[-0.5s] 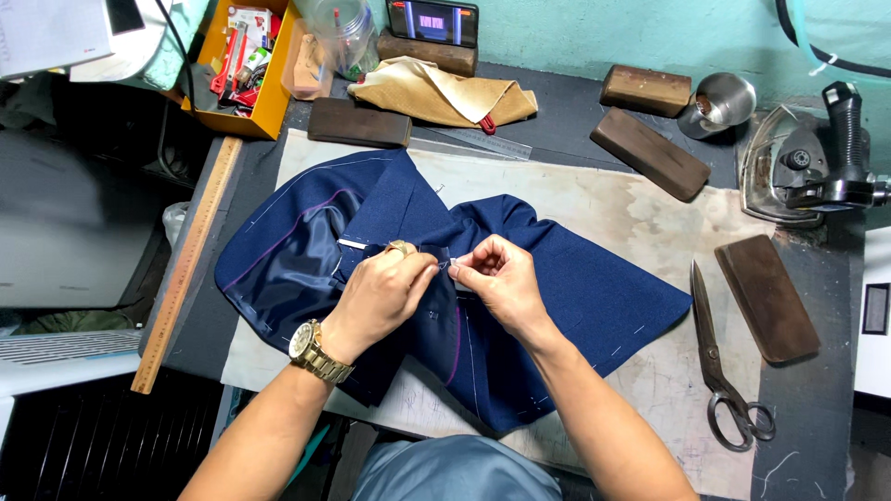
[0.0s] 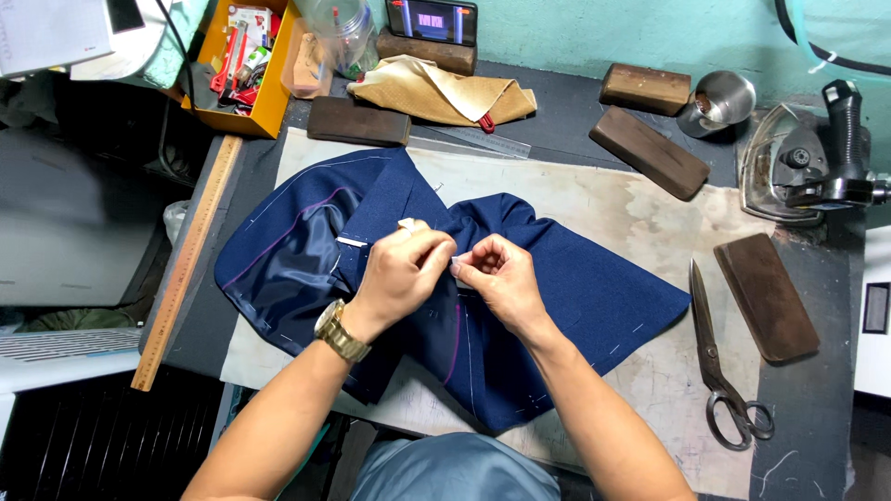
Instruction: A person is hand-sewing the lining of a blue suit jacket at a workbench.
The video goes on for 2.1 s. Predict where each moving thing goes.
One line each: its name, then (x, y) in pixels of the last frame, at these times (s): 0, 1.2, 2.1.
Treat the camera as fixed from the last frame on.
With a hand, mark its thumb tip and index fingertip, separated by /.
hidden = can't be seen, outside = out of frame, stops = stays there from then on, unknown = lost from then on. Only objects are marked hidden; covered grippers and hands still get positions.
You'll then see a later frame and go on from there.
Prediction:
large dark tailor's scissors: (713, 370) (509, 338) (646, 357)
left hand: (454, 244)/(455, 245) (418, 278)/(424, 282) (467, 304)/(474, 309)
right hand: (452, 269)/(470, 258) (463, 309)/(478, 322) (643, 270)/(631, 285)

